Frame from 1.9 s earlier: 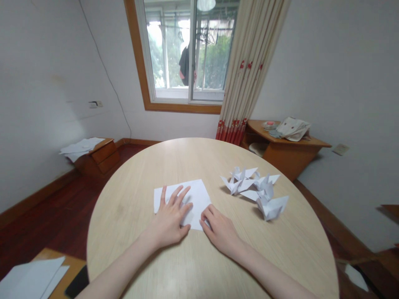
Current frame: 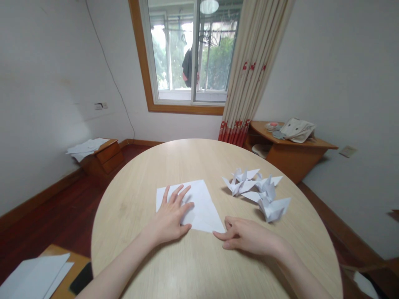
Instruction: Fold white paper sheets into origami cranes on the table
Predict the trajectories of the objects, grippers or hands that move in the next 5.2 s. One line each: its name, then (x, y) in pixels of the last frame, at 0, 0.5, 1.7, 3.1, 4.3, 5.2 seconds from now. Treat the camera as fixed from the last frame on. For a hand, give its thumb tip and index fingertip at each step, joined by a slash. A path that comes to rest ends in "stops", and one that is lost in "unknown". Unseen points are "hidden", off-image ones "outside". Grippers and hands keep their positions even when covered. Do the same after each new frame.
white paper sheet: (190, 205) (190, 205) (188, 204) (188, 203) (195, 211) (199, 209)
left hand: (189, 225)/(194, 206) (189, 225)/(194, 206) (190, 211)/(191, 212) (188, 214)/(187, 198) (185, 213)/(189, 198) (191, 249)/(185, 230)
right hand: (226, 245)/(214, 241) (232, 247)/(232, 250) (210, 218)/(199, 211) (207, 220)/(200, 207) (209, 244)/(195, 238) (212, 264)/(195, 224)

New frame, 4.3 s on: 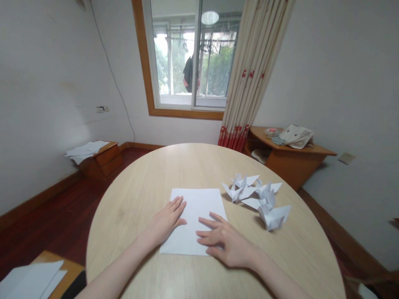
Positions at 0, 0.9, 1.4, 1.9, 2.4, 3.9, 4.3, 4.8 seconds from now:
left hand: (184, 220)/(188, 203) (189, 258)/(184, 237) (190, 252)/(186, 238) (189, 243)/(187, 241) (189, 238)/(194, 242) (193, 239)/(191, 225) (193, 244)/(190, 226) (192, 244)/(200, 233)
right hand: (208, 253)/(194, 246) (211, 275)/(194, 231) (215, 261)/(195, 232) (222, 244)/(204, 234) (218, 224)/(217, 226) (207, 230)/(201, 205) (206, 227)/(204, 204) (205, 222)/(214, 195)

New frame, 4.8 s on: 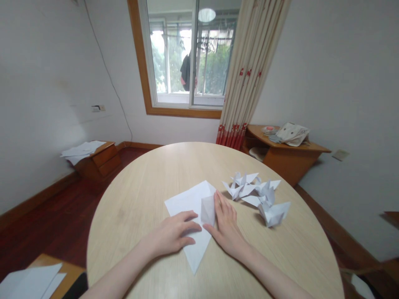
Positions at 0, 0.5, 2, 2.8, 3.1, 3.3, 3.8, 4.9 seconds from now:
left hand: (194, 243)/(201, 231) (195, 242)/(206, 229) (199, 244)/(201, 226) (196, 236)/(201, 226) (195, 235)/(202, 226) (195, 234)/(201, 227) (195, 234)/(201, 227) (199, 235)/(194, 220)
right hand: (206, 220)/(215, 194) (207, 218)/(214, 193) (212, 216)/(210, 196) (209, 226)/(213, 232) (211, 237)/(213, 244) (211, 245)/(212, 252) (212, 262)/(216, 266) (212, 222)/(205, 221)

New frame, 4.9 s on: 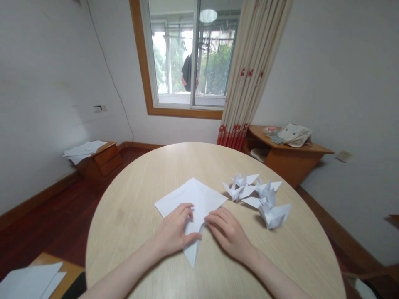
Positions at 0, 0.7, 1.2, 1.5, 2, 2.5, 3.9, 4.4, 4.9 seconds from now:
left hand: (198, 236)/(194, 221) (195, 234)/(201, 222) (198, 235)/(201, 220) (188, 224)/(198, 219) (186, 216)/(195, 216) (195, 219)/(196, 212) (191, 220)/(190, 190) (189, 224)/(191, 191) (185, 217)/(186, 186)
right hand: (212, 223)/(205, 222) (213, 213)/(213, 217) (211, 215)/(212, 221) (209, 218)/(210, 223) (206, 224)/(205, 228) (207, 228)/(203, 223) (208, 236)/(199, 230) (210, 237)/(197, 236) (203, 239)/(192, 235)

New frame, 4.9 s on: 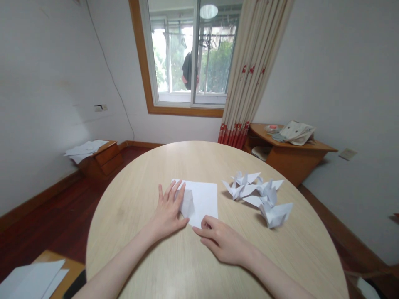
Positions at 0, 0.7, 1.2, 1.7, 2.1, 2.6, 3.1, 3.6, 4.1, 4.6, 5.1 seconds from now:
white paper sheet: (196, 206) (197, 207) (198, 207) (197, 206) (193, 207) (189, 209) (187, 208) (191, 205) (194, 209) stops
left hand: (185, 215)/(186, 185) (184, 214)/(184, 184) (184, 214)/(184, 184) (183, 214)/(201, 201) (194, 217)/(192, 213) (190, 214)/(186, 220) (189, 223)/(181, 217) (174, 210)/(180, 208) (183, 215)/(189, 212) (199, 247)/(196, 224) (198, 235)/(193, 233)
right hand: (203, 238)/(192, 233) (214, 251)/(206, 246) (216, 256)/(221, 261) (211, 228)/(203, 226) (209, 228)/(200, 219) (209, 228)/(200, 217) (207, 230)/(201, 212) (210, 236)/(198, 224) (210, 243)/(198, 228) (209, 236)/(200, 231) (209, 229)/(201, 228)

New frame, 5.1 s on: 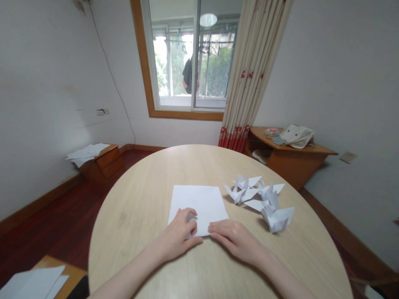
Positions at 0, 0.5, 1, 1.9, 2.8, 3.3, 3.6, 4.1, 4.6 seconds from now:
white paper sheet: (198, 211) (199, 210) (199, 211) (197, 213) (195, 214) (194, 215) stops
left hand: (200, 239)/(196, 237) (199, 235)/(195, 241) (198, 239)/(191, 241) (191, 231)/(191, 228) (192, 233)/(195, 213) (194, 238)/(199, 220) (196, 241)/(201, 223) (201, 239)/(208, 225) (201, 241)/(209, 226)
right hand: (212, 234)/(203, 232) (220, 234)/(215, 233) (221, 216)/(229, 226) (215, 225)/(204, 218) (208, 231)/(200, 226) (215, 227)/(203, 222) (217, 224)/(205, 220) stops

